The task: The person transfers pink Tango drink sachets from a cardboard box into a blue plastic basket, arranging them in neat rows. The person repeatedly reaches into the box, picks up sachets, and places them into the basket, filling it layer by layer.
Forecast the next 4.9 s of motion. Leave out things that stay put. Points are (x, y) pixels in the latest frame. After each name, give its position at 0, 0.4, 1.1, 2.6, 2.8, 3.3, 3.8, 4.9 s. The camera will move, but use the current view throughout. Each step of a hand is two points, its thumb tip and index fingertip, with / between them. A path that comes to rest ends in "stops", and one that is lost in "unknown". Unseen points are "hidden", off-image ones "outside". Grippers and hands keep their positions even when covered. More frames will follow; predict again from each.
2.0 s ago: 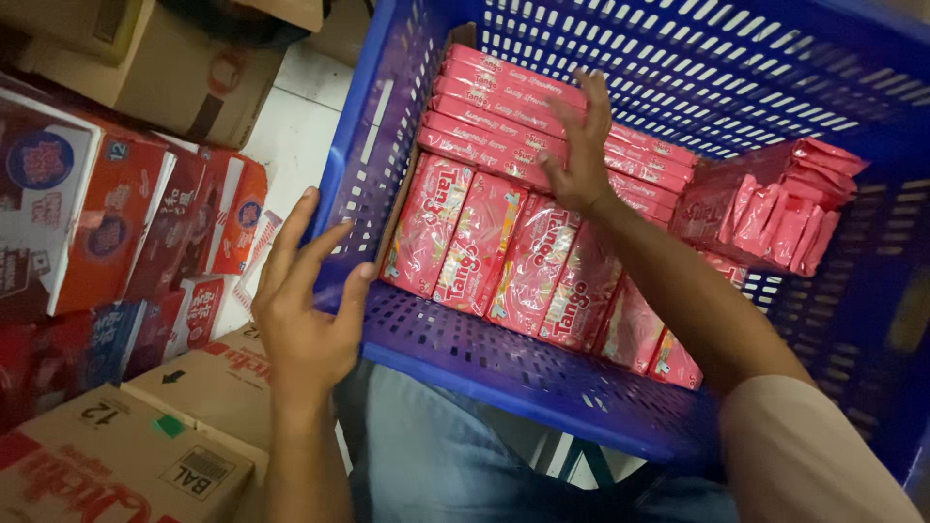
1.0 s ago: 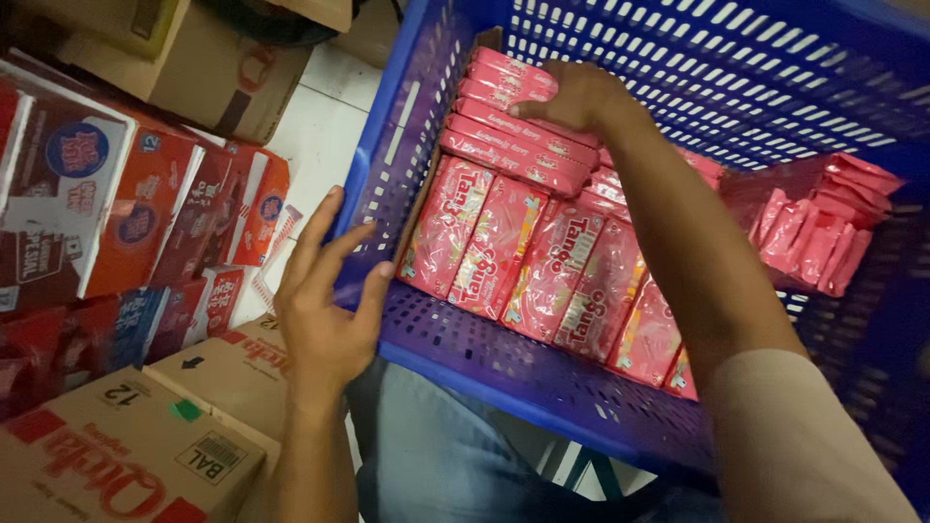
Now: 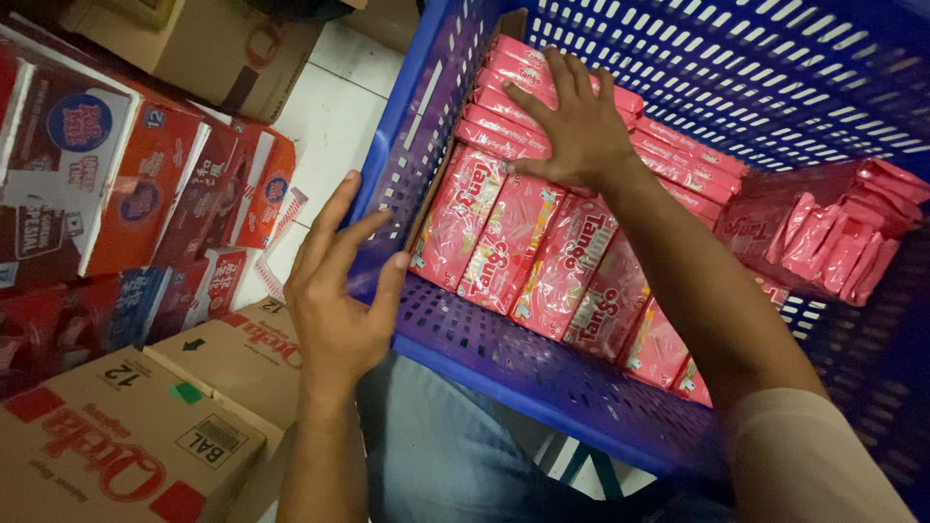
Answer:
pink Tango pack bundle: (559, 87) (563, 83) (543, 86) (540, 92) (537, 92) (535, 96) (539, 95) (568, 86)
left hand: (398, 259)/(389, 223) (406, 264)/(396, 228) (671, 130)/(619, 82) (678, 97)/(596, 87) (677, 99)/(598, 85) (681, 89)/(594, 106) (674, 93)/(597, 105) (647, 212)/(667, 176)
right hand: (506, 178)/(507, 88) (510, 179)/(508, 95) outside outside outside outside outside outside

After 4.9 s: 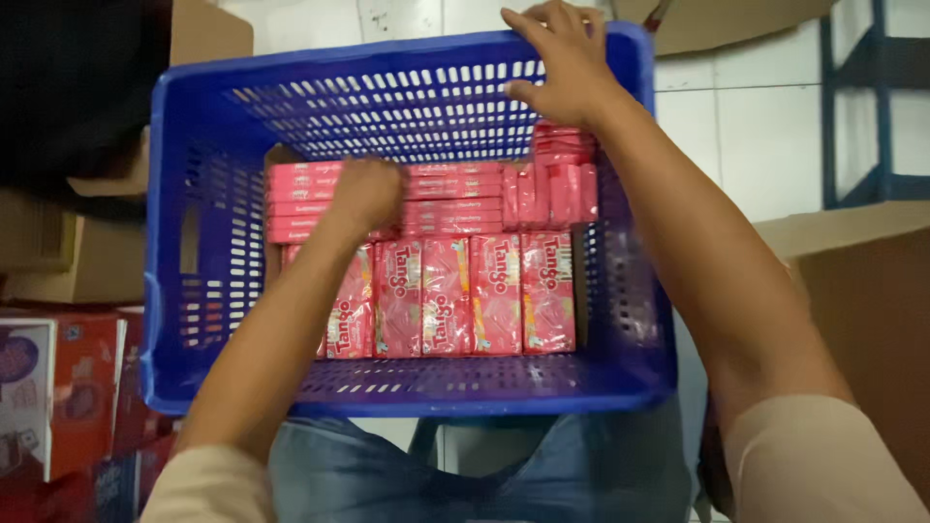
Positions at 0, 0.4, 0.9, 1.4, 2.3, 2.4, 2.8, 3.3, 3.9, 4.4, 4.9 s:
pink Tango pack bundle: hidden hidden outside (853, 519) (839, 503) (832, 500) outside (640, 373) (368, 222) (392, 221) (393, 220)
left hand: (398, 235)/(394, 208) outside/(690, 508) (747, 471)/(808, 468) (773, 465)/(839, 472) (810, 482)/(860, 489) (803, 481)/(859, 491) (773, 507)/(855, 500) (260, 397)/(252, 357) (249, 386)/(248, 353) stops
right hand: (506, 97)/(505, 21) (813, 298)/(816, 270) (862, 416)/(867, 389) (801, 503)/(771, 466) (751, 447)/(739, 436) (757, 474)/(729, 436) outside (665, 336)/(669, 226) (411, 236)/(402, 183) (406, 241)/(415, 183) (393, 207)/(401, 193)

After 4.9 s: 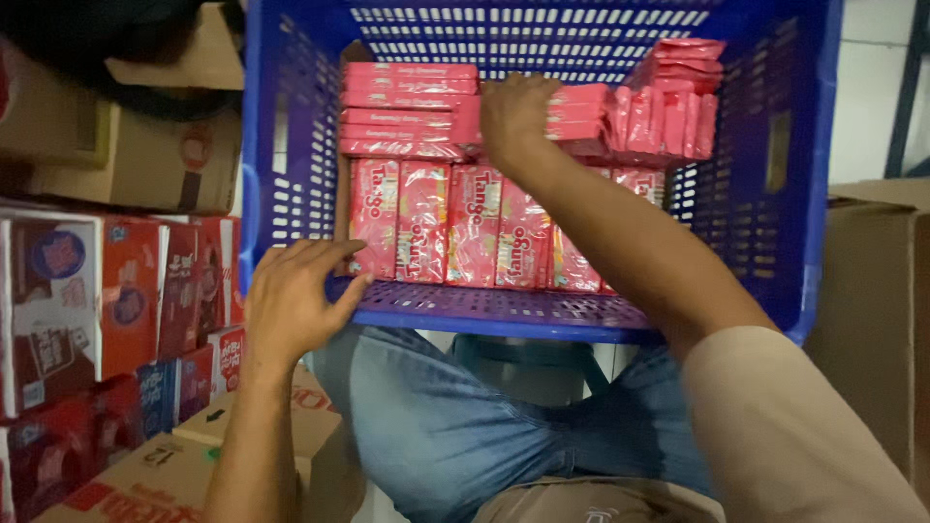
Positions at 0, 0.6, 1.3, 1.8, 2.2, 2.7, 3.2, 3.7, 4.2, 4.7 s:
pink Tango pack bundle: (411, 84) (411, 84) (411, 84) (411, 84) (408, 89) (402, 90) (394, 97) (418, 80) stops
pink Tango pack bundle: (530, 119) (539, 119) (542, 136) (533, 133) (513, 127) (513, 127) (513, 127) (518, 136) (526, 143) (558, 139)
right hand: (496, 113)/(502, 99) (501, 127)/(502, 102) (497, 172)/(504, 116) (481, 144)/(494, 102) (431, 84)/(431, 62) (383, 90)/(384, 53) (362, 103)/(362, 78) (499, 103)/(512, 98) (490, 142)/(516, 124) (859, 186)/(853, 128)

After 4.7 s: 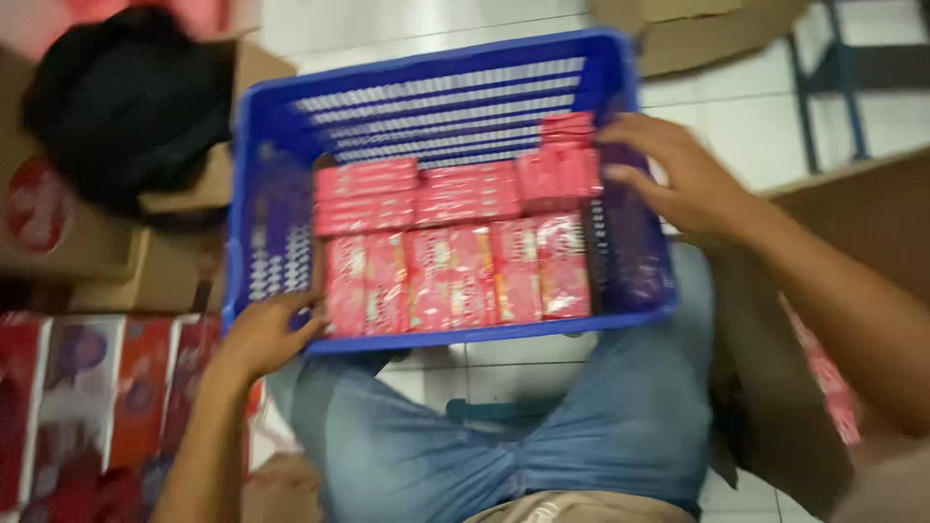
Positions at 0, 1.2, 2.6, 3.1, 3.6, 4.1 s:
pink Tango pack bundle: hidden (815, 426) outside (576, 195) (457, 135) (450, 143)
open brown cardboard box: (828, 320) (866, 319) (818, 271) stops
left hand: (320, 327)/(321, 307) (857, 417)/(847, 411) outside (550, 270)/(520, 153) (354, 281)/(330, 235) (354, 276)/(347, 256)
right hand: (609, 178)/(596, 145) outside outside (618, 254)/(604, 159) (471, 153)/(454, 117) (458, 161)/(445, 128)

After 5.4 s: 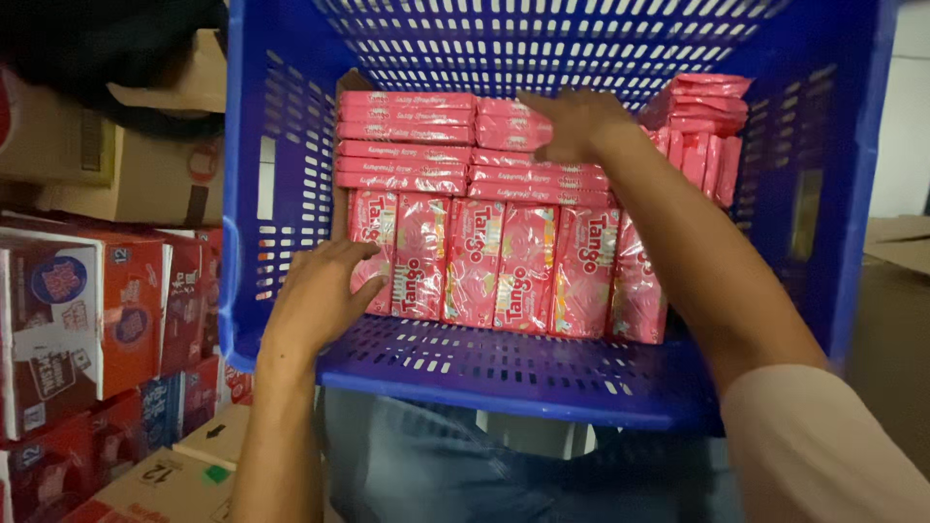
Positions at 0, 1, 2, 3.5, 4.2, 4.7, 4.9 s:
pink Tango pack bundle: (407, 116) (403, 113) (417, 124) (412, 128) (410, 134) (408, 136) (417, 132)
left hand: (383, 288)/(378, 259) (487, 122)/(465, 106) (454, 95)/(404, 116) (453, 108)/(422, 98) (462, 111)/(433, 108) (470, 102)/(443, 103) (449, 96)/(403, 101)
right hand: (528, 165)/(519, 100) (502, 144)/(522, 110) (500, 154)/(519, 120) (485, 100)/(515, 109) (491, 107)/(512, 115) (481, 101)/(511, 123) (486, 93)/(520, 120)

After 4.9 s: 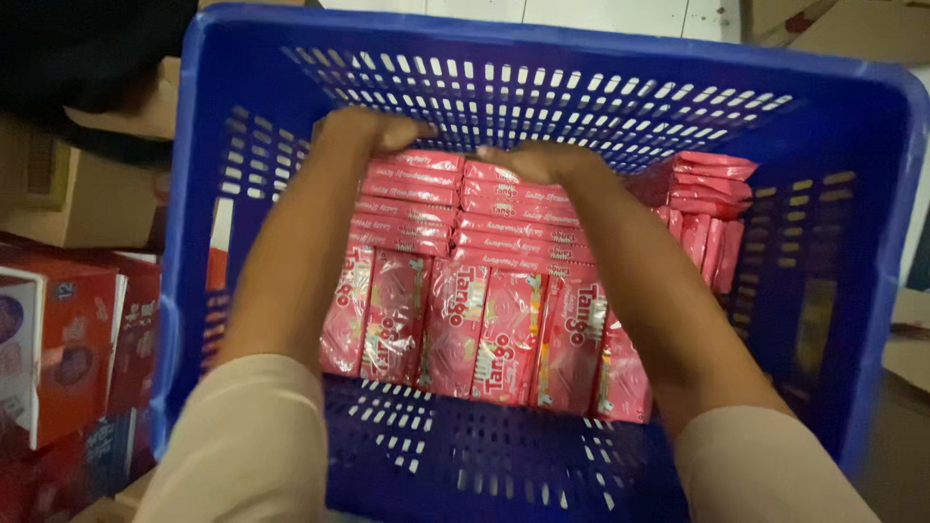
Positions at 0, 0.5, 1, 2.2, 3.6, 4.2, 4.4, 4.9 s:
pink Tango pack bundle: hidden hidden hidden (820, 513) outside (657, 401) (636, 377) (657, 367)
left hand: (435, 150)/(385, 144) (447, 315)/(449, 301) outside outside outside (671, 400)/(623, 382) (654, 375)/(618, 359) (665, 352)/(643, 360)
right hand: (475, 151)/(510, 172) (606, 240)/(603, 228) outside (819, 509)/outside outside (851, 406)/(919, 366) (859, 403)/(921, 364) (870, 405)/outside

